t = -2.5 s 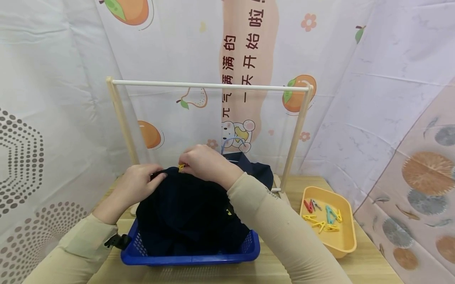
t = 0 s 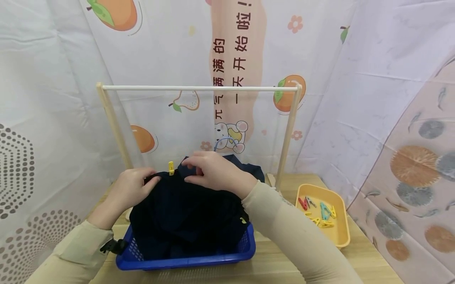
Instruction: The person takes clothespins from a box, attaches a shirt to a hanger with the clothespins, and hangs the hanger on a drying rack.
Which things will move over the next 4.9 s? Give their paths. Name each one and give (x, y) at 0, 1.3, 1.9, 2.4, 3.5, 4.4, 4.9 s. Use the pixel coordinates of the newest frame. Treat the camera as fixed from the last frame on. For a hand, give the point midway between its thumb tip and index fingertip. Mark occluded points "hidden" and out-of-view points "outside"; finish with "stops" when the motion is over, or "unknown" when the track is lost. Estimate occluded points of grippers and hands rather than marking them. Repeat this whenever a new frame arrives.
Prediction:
light blue hanger: (215, 149) (212, 157) stops
right hand: (180, 175) (237, 170) (264, 164) (283, 161) (304, 164) (307, 180) (306, 188)

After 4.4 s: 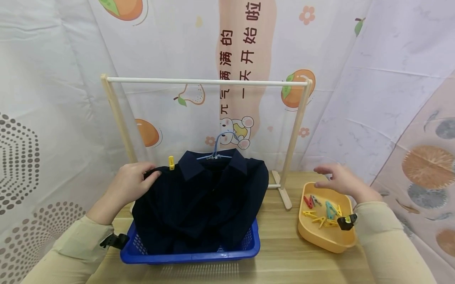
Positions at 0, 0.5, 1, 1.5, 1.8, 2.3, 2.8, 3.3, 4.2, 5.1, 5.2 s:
right hand: (314, 179) (312, 186) (313, 192) (314, 197) (314, 201) (314, 209) (315, 214) (315, 217) stops

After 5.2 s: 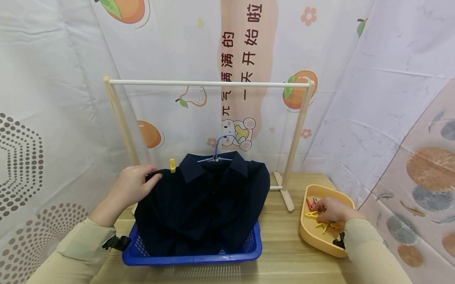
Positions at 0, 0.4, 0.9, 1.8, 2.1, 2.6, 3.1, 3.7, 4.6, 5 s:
yellow clothespin: (311, 215) (313, 213) (314, 211) (318, 203) (318, 201) (315, 192) (315, 184) (313, 177) (301, 170) (296, 169)
right hand: (317, 221) (319, 220) (318, 215) (321, 205) (320, 203) (318, 193) (318, 185) (315, 178) (304, 171) (300, 169)

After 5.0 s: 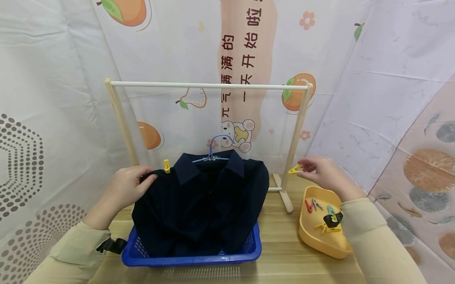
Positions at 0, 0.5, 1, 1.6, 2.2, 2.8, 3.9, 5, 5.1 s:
yellow clothespin: (295, 170) (288, 167) (284, 164) (276, 161) (270, 158) (263, 159) (257, 159) (254, 160) (253, 161)
right hand: (298, 170) (291, 168) (286, 165) (278, 163) (272, 159) (265, 159) (260, 159) (256, 161) (255, 162)

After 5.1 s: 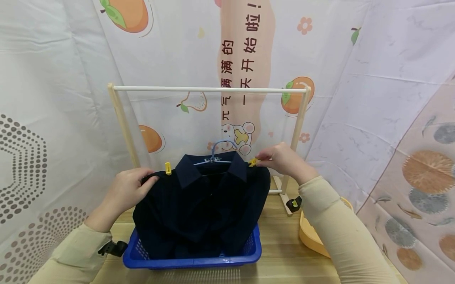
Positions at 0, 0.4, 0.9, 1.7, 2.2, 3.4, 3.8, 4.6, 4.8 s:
light blue hanger: (213, 158) (213, 159) (213, 160) (212, 158) (212, 158) (212, 157) (210, 155) (205, 152) (203, 151)
yellow clothespin: (168, 168) (168, 169) (167, 170) (167, 169) (168, 170) (166, 167) (165, 166) (160, 163) (158, 163)
yellow clothespin: (253, 163) (251, 164) (252, 164) (254, 161) (254, 162) (253, 160) (252, 159) (247, 154) (244, 153)
left hand: (152, 180) (153, 180) (152, 180) (152, 180) (153, 180) (151, 177) (149, 176) (145, 174) (143, 174)
right hand: (255, 163) (253, 165) (252, 165) (254, 161) (255, 162) (263, 160) (267, 161) (274, 166) (274, 168)

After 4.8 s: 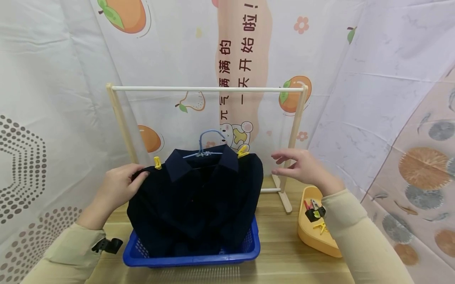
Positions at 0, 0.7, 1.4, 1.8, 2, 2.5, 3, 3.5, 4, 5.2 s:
dark navy shirt: (193, 201) (189, 197) (184, 194) (182, 192) (181, 192) (178, 189) (176, 188) (174, 188) (172, 188) (165, 190)
light blue hanger: (201, 150) (191, 143) (182, 135) (177, 131) (175, 130) (169, 128) (162, 128) stops
yellow clothespin: (157, 163) (149, 158) (141, 154) (136, 151) (135, 150) (128, 149) (123, 150) stops
yellow clothespin: (242, 151) (231, 144) (220, 136) (214, 132) (213, 129) (205, 126) (200, 125) stops
blue plastic basket: (192, 237) (192, 237) (192, 237) (192, 237) (192, 237) (192, 237) (192, 237) (193, 236) (185, 236) (168, 237)
left hand: (142, 173) (133, 171) (125, 167) (121, 165) (119, 164) (112, 164) (106, 165) stops
right hand: (272, 166) (273, 167) (273, 177) (269, 183) (266, 187) (258, 197) (249, 205) (246, 208) (239, 208) (226, 210)

